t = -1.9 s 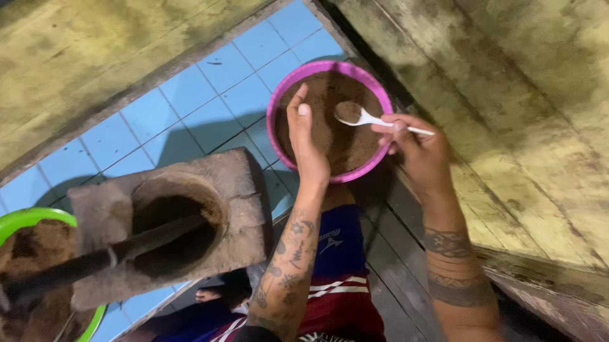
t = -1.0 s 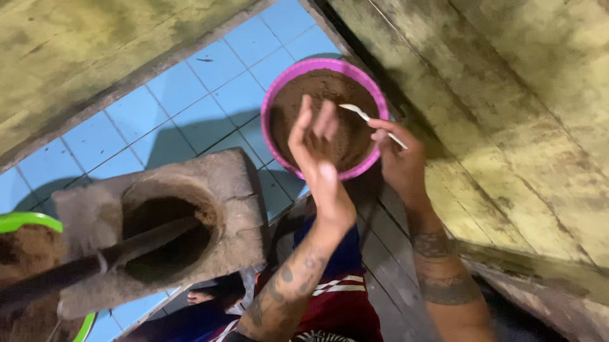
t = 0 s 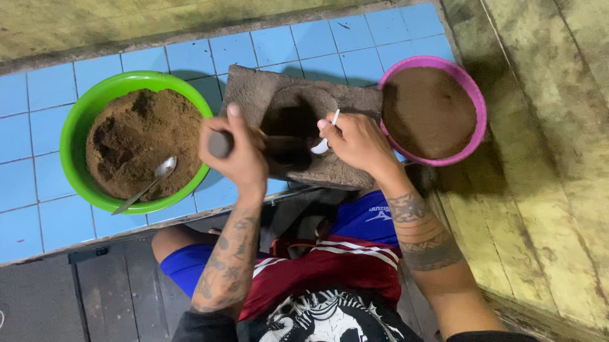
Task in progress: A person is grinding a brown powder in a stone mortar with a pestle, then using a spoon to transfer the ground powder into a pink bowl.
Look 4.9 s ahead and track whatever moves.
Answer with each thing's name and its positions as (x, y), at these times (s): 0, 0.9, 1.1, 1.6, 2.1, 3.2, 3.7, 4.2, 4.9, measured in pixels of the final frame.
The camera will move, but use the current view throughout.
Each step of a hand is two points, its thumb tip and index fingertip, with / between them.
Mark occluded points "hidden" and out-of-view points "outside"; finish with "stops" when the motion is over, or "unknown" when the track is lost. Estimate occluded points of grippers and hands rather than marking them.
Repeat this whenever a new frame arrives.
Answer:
white plastic spoon: (327, 135) (305, 129) (317, 109) (316, 108) (321, 110) (308, 125) (317, 113) (336, 105) (455, 90)
dark long pestle: (262, 149) (283, 162) (283, 160) (293, 165) (289, 156) (273, 172) (264, 162) (250, 129) (247, 125)
left hand: (236, 104)/(246, 133) (312, 146)/(295, 173) (311, 137)/(297, 167) (321, 160)/(306, 182) (318, 144)/(306, 164) (307, 179)/(291, 191) (281, 157)/(275, 173) (218, 94)/(220, 105) (374, 93)/(352, 57)
right hand: (323, 124)/(331, 136) (310, 124)/(311, 128) (321, 106)/(318, 106) (317, 101)/(317, 105) (324, 102)/(321, 106) (305, 118)/(299, 128) (333, 101)/(327, 108) (356, 92)/(348, 101) (481, 89)/(468, 92)

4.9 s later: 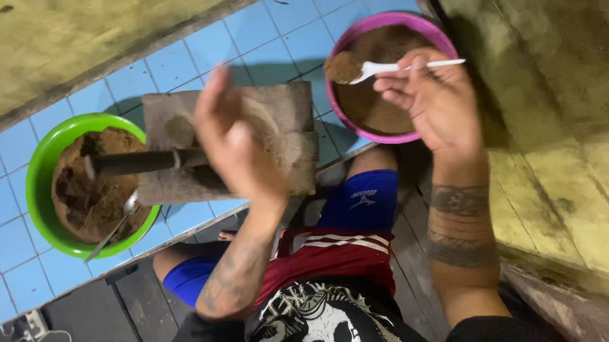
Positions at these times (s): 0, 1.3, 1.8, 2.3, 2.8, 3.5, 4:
white plastic spoon: (385, 68) (419, 58) (242, 144) (238, 109) (257, 119) (267, 119) (272, 115)
dark long pestle: (167, 161) (167, 161) (167, 161) (259, 132) (296, 142) (307, 140) (312, 135)
metal spoon: (115, 226) (115, 226) (115, 226) (115, 226) (115, 226) (107, 232) (93, 230)
left hand: (242, 122)/(219, 81) (296, 60)/(304, 43) (146, 172)/(90, 154) (269, 149)/(241, 113) (185, 210)/(195, 146) (96, 244)/(85, 251) (89, 231)/(82, 236)
right hand: (413, 60)/(400, 68) (424, 67)/(417, 57) (238, 149)/(241, 144) (273, 152)/(271, 160) (269, 142)/(269, 133) (280, 134)/(280, 131) (287, 128)/(286, 127)

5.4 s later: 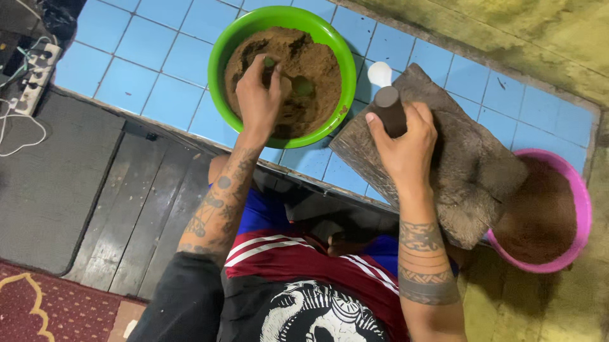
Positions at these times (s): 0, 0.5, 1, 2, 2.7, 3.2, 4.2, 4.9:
white plastic spoon: (381, 80) (370, 85) (369, 89) (387, 77) (478, 27) (516, 69) (413, 63) (494, 137)
dark long pestle: (392, 116) (391, 118) (392, 118) (392, 117) (452, 81) (464, 98) stops
metal spoon: (279, 76) (294, 58) (278, 79) (267, 83) (269, 83) (270, 84) (283, 76) (433, 131)
left hand: (277, 67)/(278, 65) (299, 59)/(301, 51) (274, 71)/(278, 72) (253, 70)/(255, 67) (254, 70)/(256, 68) (256, 70)/(257, 68) (264, 61)/(268, 54) (430, 124)/(439, 126)
right hand: (372, 115)/(391, 114) (374, 116)/(388, 126) (375, 118)/(386, 120) (367, 117)/(391, 106) (435, 73)/(450, 87) (459, 82)/(494, 83) (405, 96)/(403, 83) (515, 163)/(495, 148)

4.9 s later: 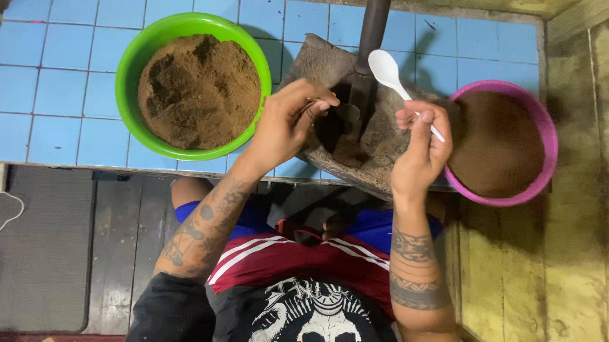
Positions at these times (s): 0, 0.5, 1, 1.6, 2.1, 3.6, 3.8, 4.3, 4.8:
white plastic spoon: (403, 93) (344, 80) (291, 82) (289, 82) (292, 81) (381, 87) (378, 88) (375, 85) (379, 91)
metal spoon: (333, 107) (263, 92) (135, 117) (181, 101) (185, 102) (333, 106) (332, 105) (332, 110) (279, 99)
left hand: (329, 100)/(339, 100) (239, 85)/(245, 78) (115, 114)/(122, 104) (182, 98)/(185, 95) (162, 95)/(165, 90) (319, 93)/(322, 90) (319, 96)/(324, 93) (318, 103)/(327, 105) (247, 94)/(250, 86)
right hand: (429, 114)/(410, 104) (369, 110)/(355, 74) (308, 94)/(295, 82) (303, 95)/(290, 84) (309, 93)/(295, 82) (412, 112)/(385, 92) (399, 109)/(384, 91) (393, 104)/(381, 89) (397, 107)/(388, 98)

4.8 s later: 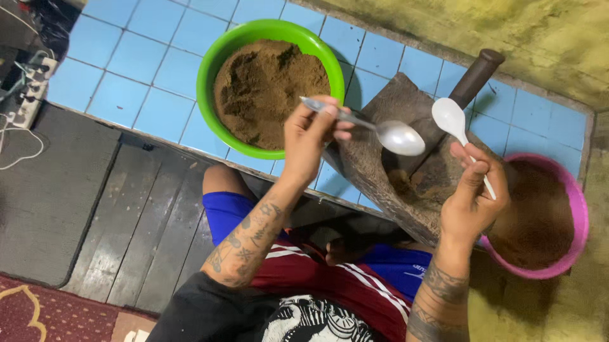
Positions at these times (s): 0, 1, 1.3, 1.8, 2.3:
white plastic spoon: (463, 143) (453, 144) (449, 146) (449, 145) (442, 144)
metal spoon: (362, 123) (237, 87) (266, 97) (259, 100) (256, 99)
left hand: (333, 110)/(338, 104) (238, 87)/(242, 86) (263, 86)/(266, 85) (256, 92)/(256, 90) (241, 89)/(245, 86)
right hand: (483, 163)/(467, 151) (453, 157)/(457, 148) (450, 160)/(453, 149) (470, 167)/(450, 148) (460, 163)/(441, 148)

